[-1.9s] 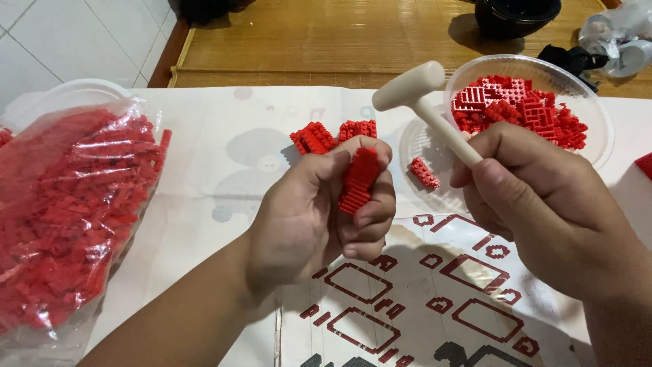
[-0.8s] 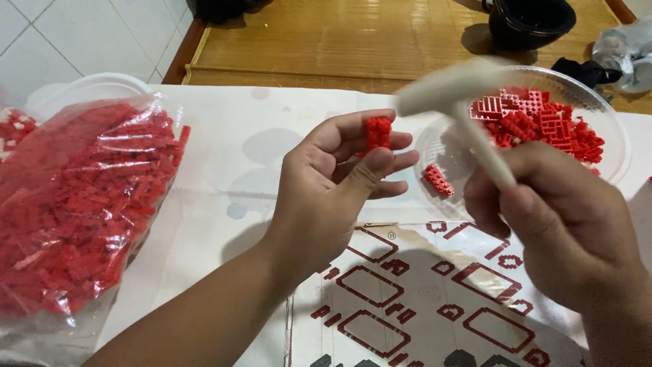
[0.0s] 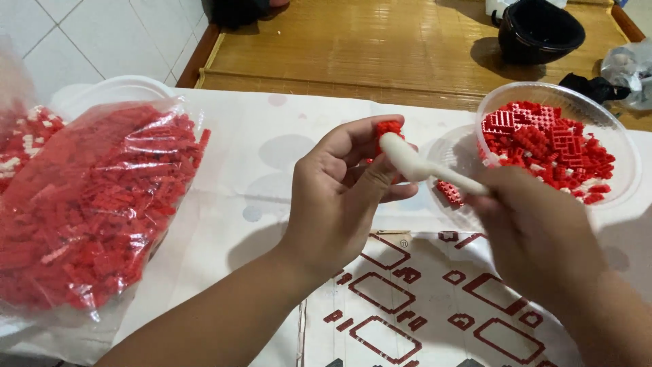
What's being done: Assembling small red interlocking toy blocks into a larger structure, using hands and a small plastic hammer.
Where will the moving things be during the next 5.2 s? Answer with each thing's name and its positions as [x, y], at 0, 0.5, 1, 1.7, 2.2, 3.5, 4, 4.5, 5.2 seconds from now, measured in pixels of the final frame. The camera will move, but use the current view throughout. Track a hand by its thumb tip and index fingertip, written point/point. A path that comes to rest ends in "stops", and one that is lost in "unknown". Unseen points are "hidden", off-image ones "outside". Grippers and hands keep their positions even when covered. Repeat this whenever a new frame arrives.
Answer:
small white plastic hammer: [433, 171] [545, 161] [528, 199] [476, 107] hidden [406, 222] stops
long red block assembly: [388, 133] [386, 133] [381, 133] [426, 167] [449, 213] [454, 263] [458, 274] [461, 280] [459, 272]
left hand: [396, 156]/[397, 125] [394, 149]/[394, 124] [393, 147]/[392, 120] [426, 188]/[439, 153] [454, 239]/[447, 203] [441, 274]/[460, 239] [442, 282]/[459, 256] [439, 284]/[460, 261] [445, 279]/[462, 252]
right hand: [497, 208]/[481, 201] [523, 195]/[511, 221] [502, 203]/[492, 208] [501, 171]/[498, 206] [459, 211]/[460, 194] [464, 276]/[470, 257] [472, 285]/[474, 269] [466, 300]/[483, 274] [471, 293]/[483, 266]

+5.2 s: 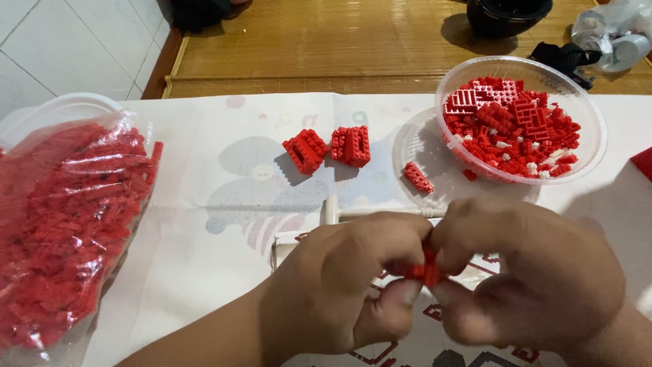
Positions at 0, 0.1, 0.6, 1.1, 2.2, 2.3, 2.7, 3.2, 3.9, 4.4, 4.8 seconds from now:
long red block assembly: [420, 269] [420, 247] [400, 238] [405, 223] [368, 171] [358, 161] [356, 159] [364, 161] [366, 158] [370, 163] [384, 172]
left hand: [405, 279]/[414, 250] [416, 271]/[414, 233] [392, 196]/[425, 197] [418, 255]/[405, 199] [372, 182]/[369, 147] [355, 168]/[360, 130] [345, 162]/[349, 118] [362, 170]/[366, 130] [370, 178]/[369, 129] [379, 188]/[374, 132] [388, 202]/[389, 136]
right hand: [437, 288]/[445, 260] [440, 263]/[450, 237] [429, 246]/[413, 188] [443, 235]/[440, 186] [405, 217]/[414, 169] [406, 212]/[405, 170] [415, 213]/[419, 205] [423, 209]/[423, 188] [434, 216]/[443, 212] [415, 213]/[435, 214] [427, 196]/[421, 152]

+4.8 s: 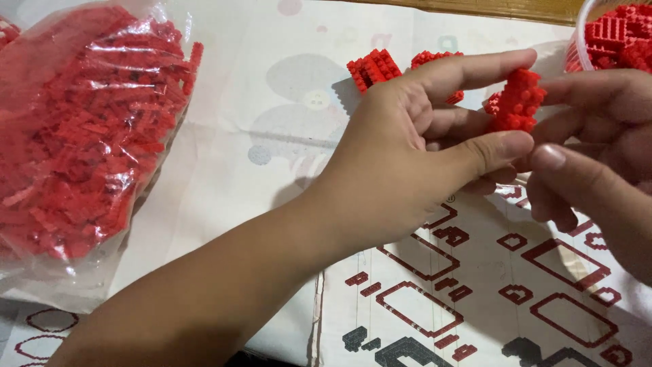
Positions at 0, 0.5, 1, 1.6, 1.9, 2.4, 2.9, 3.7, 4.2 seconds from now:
long red block assembly: [515, 107] [518, 130] [517, 131] [521, 124] [516, 129] [515, 129] [510, 134] stops
left hand: [527, 149]/[529, 56] [525, 129]/[539, 79] [532, 139]/[541, 86] [532, 145]/[539, 79] [526, 132]/[542, 84] [529, 139]/[540, 84] [502, 106]/[536, 84] [517, 117]/[534, 84] [520, 130]/[532, 84]
right hand: [542, 154]/[543, 93] [541, 150]/[526, 127] [532, 152]/[525, 136] [540, 146]/[529, 137] [540, 147]/[526, 133] [538, 148]/[527, 135] [530, 145]/[521, 133] stops

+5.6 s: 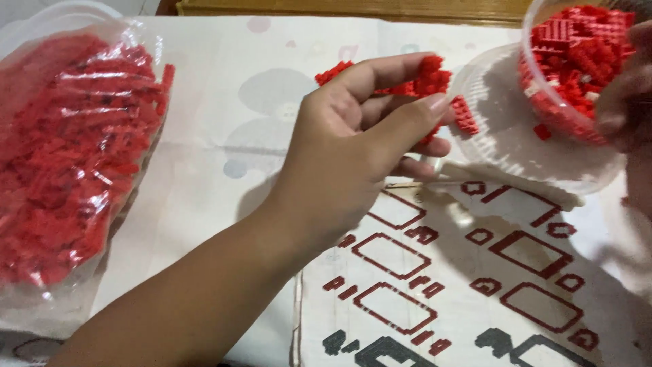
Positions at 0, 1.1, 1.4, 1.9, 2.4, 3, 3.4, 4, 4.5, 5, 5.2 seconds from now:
long red block assembly: [432, 92] [447, 119] [444, 123] [446, 124] [439, 132] [438, 132] [437, 131] [442, 129] [396, 143] [375, 122] [377, 117]
wide red studded block slab: hidden hidden hidden hidden hidden hidden hidden hidden [640, 37] [445, 120] [435, 121]
left hand: [443, 103]/[438, 68] [463, 132]/[440, 88] [457, 139]/[439, 90] [457, 136]/[442, 95] [446, 134]/[436, 97] [444, 135]/[438, 97] [441, 131]/[434, 96] [447, 127]/[444, 94] [398, 145]/[411, 115] [439, 108]/[430, 114] [429, 105]/[422, 117]
right hand: [637, 55]/[631, 35] [636, 80]/[613, 64] outside [606, 105]/[583, 101] [626, 82]/[616, 41] [629, 86]/[604, 52] [644, 48]/[630, 9] [616, 12]/outside outside [470, 138]/[449, 88] [450, 157]/[454, 103]

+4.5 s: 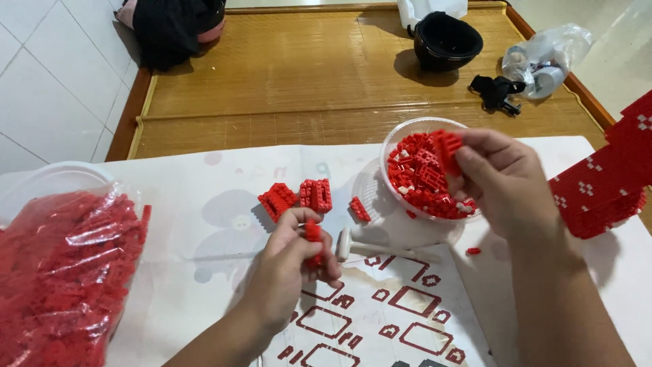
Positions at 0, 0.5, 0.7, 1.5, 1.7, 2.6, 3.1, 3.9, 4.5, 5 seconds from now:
long red block assembly: [314, 245] [297, 236] [298, 232] [299, 231] [298, 231] [306, 240] [304, 242] [305, 242] [322, 244] [332, 245]
wide red studded block slab: [447, 155] [342, 224] [338, 224] [404, 209] [406, 204] [340, 229] [344, 236] [454, 176] stops
left hand: [314, 247]/[321, 224] [331, 225]/[331, 224] [326, 222]/[326, 227] [319, 216]/[334, 222] [320, 218]/[332, 225] [334, 234]/[331, 244] [333, 229]/[335, 254] [334, 229]/[340, 244] [308, 235]/[339, 213] [322, 246]/[348, 216]
right hand: [460, 157]/[449, 143] [354, 239]/[339, 208] [349, 248]/[346, 213] [402, 213]/[384, 230] [403, 214]/[388, 222] [343, 239]/[360, 234] [337, 246]/[362, 240] [341, 237]/[362, 233] [420, 172]/[401, 148] [409, 173]/[400, 175]

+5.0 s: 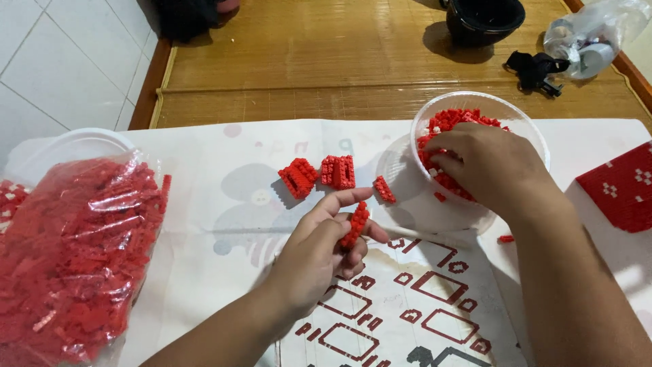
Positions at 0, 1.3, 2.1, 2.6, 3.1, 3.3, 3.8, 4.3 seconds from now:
long red block assembly: [354, 225] [357, 203] [365, 219] [368, 212] [369, 218] stops
small red block piece: hidden [376, 193] [372, 208] [390, 208] [390, 213] [389, 214] [387, 215] [383, 217]
left hand: [345, 225]/[373, 196] [354, 207]/[358, 168] [358, 210]/[371, 199] [361, 223]/[380, 193] [364, 230]/[381, 194] stops
right hand: [441, 153]/[430, 155] [383, 207]/[388, 184] [375, 231]/[367, 201] [390, 218]/[392, 187] [391, 216]/[389, 189] [390, 215]/[385, 190] [386, 216]/[383, 192] [382, 224]/[379, 196]

